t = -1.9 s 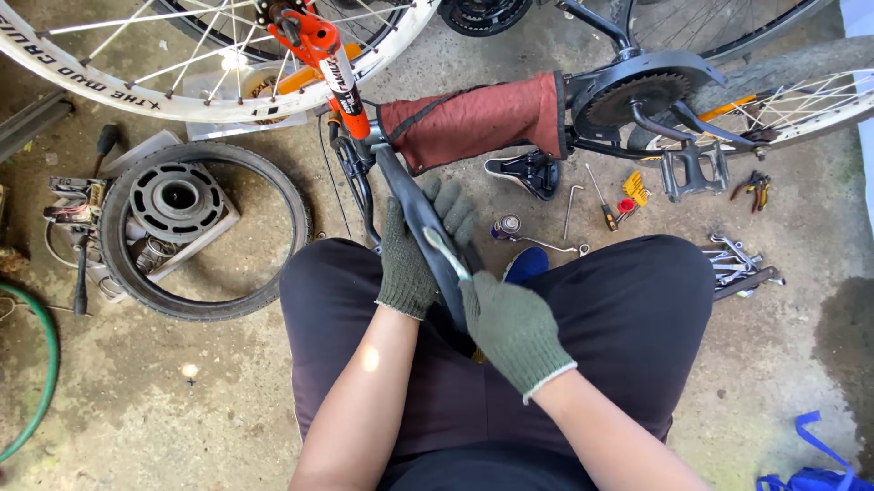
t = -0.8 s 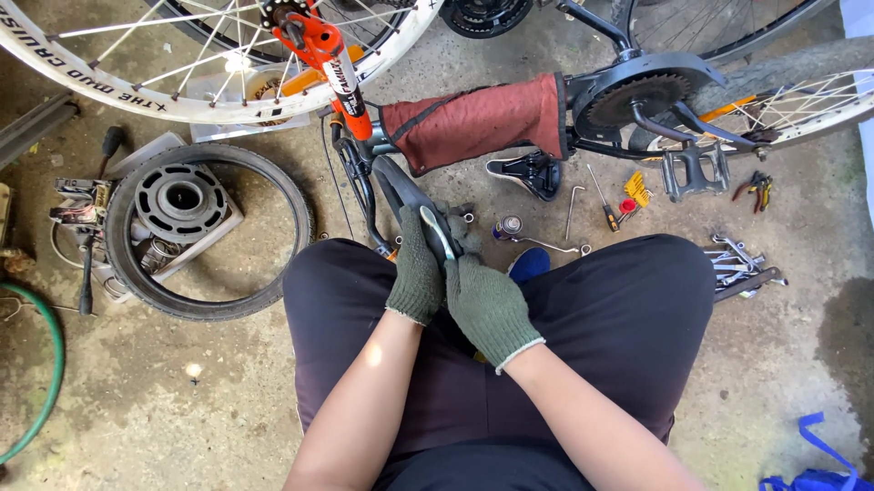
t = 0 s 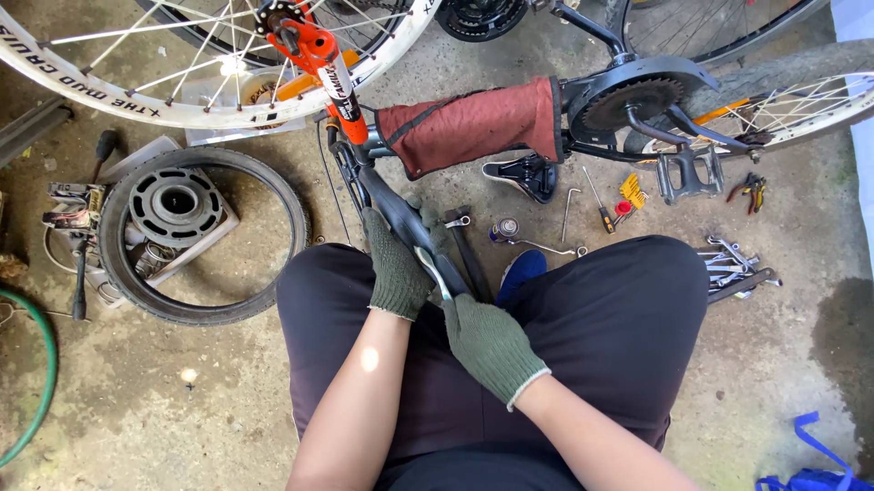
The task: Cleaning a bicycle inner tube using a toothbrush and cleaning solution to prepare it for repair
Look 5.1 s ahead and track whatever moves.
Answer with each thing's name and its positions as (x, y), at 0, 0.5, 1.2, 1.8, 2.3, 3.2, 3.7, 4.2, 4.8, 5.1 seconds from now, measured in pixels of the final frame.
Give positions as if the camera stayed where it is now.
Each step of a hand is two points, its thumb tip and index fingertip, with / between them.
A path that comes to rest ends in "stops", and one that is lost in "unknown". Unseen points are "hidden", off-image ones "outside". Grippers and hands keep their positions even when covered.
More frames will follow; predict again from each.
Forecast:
black rubber inner tube: (408, 225) (413, 217) (416, 208) (415, 206) (416, 208) (413, 215) (414, 222) (415, 223) (417, 223) (429, 220)
white and teal toothbrush: (436, 276) (434, 257) (434, 234) (438, 235) (442, 237) (445, 251) (442, 263) (430, 263) (458, 266) (473, 241)
left hand: (367, 204)/(402, 205) (365, 206)/(422, 191) (395, 214)/(437, 202) (378, 211)/(432, 199) (403, 218)/(449, 214) (379, 219)/(427, 199) (366, 215)/(421, 197) (350, 208)/(394, 193) (371, 209)/(435, 187) (385, 204)/(430, 193)
right hand: (447, 306)/(459, 306) (448, 291)/(457, 288) (447, 276)/(449, 266) (450, 279)/(453, 266) (455, 281)/(458, 274) (455, 290)/(458, 280) (453, 299)/(460, 296) (444, 299)/(451, 294) (466, 298)/(469, 308) (455, 279)/(472, 258)

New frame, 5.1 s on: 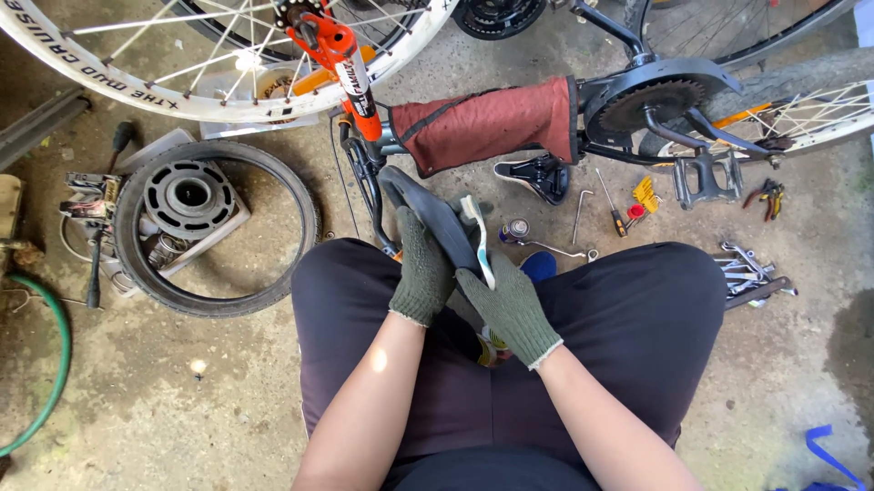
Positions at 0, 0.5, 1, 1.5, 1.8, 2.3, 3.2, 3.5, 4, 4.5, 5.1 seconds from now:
black rubber inner tube: (438, 221) (424, 234) (422, 229) (426, 208) (421, 222) (426, 225) (434, 227) (437, 232) (419, 226) (413, 229) (412, 217)
white and teal toothbrush: (482, 243) (473, 256) (455, 273) (452, 243) (451, 270) (456, 272) (484, 230) (477, 244) (451, 269) (450, 286) (441, 259)
left hand: (395, 203)/(440, 193) (382, 197)/(419, 181) (384, 201)/(433, 183) (400, 211)/(446, 196) (381, 207)/(438, 191) (382, 213)/(444, 195) (398, 199)/(445, 197) (407, 205)/(434, 205) (386, 199)/(427, 188) (389, 200)/(428, 202) (390, 207)/(421, 202)
right hand: (463, 281)/(480, 260) (474, 300)/(479, 285) (474, 304)/(483, 305) (464, 274)/(481, 283) (465, 301)/(478, 306) (469, 303)/(487, 313) (476, 275)/(479, 262) (465, 282)/(474, 288) (463, 294)/(478, 267) (470, 317)/(478, 299) (460, 294)/(469, 261)

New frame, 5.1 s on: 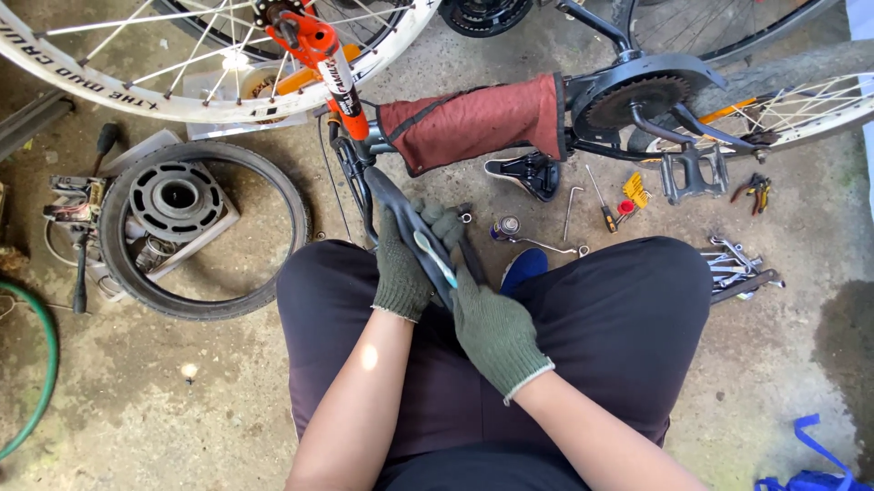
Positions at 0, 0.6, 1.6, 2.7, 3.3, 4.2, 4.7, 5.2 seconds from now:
black rubber inner tube: (408, 220) (413, 214) (417, 231) (430, 205) (428, 209) (420, 208) (420, 205) (421, 222)
white and teal toothbrush: (438, 261) (443, 250) (459, 294) (454, 241) (456, 254) (440, 238) (445, 237) (449, 271)
left hand: (386, 210)/(418, 204) (397, 209)/(432, 211) (381, 204)/(421, 205) (424, 218)/(443, 220) (400, 214)/(436, 217) (425, 210)/(450, 224) (418, 206)/(454, 210) (388, 202)/(436, 197)
right hand: (458, 295)/(466, 263) (456, 283)/(474, 294) (473, 328)/(487, 333) (468, 276)/(485, 285) (469, 289)/(486, 295) (453, 271)/(473, 276) (457, 268)/(476, 277) (460, 305)/(477, 316)

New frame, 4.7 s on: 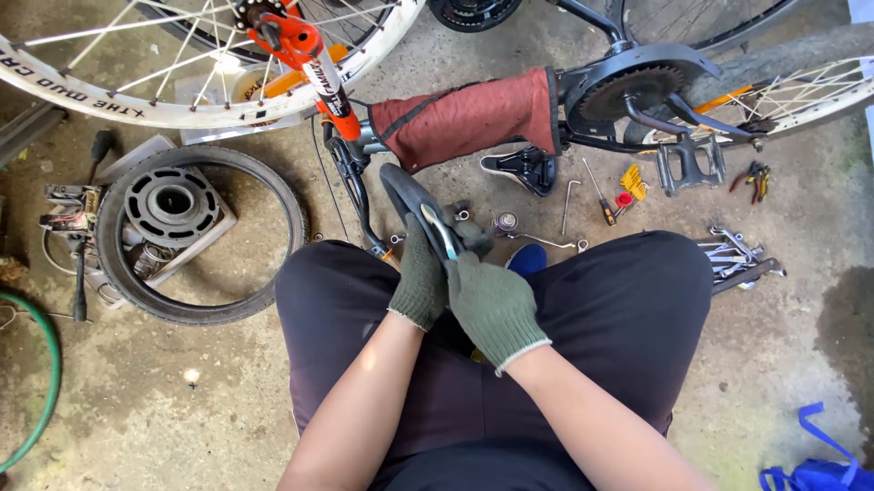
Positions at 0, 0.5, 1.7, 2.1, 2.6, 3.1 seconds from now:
black rubber inner tube: (417, 202) (418, 218) (402, 224) (416, 206) (406, 232) (403, 226)
white and teal toothbrush: (442, 233) (447, 267) (439, 267) (442, 240) (474, 290) (446, 266)
left hand: (415, 202)/(452, 206) (385, 199)/(432, 193) (365, 198)/(403, 191) (392, 204)/(433, 198) (352, 192)/(376, 188) (348, 195)/(389, 183)
right hand: (455, 265)/(475, 273) (458, 301)/(476, 312) (453, 295)/(472, 305) (456, 278)/(476, 284) (488, 322)/(509, 329) (463, 299)/(479, 302)

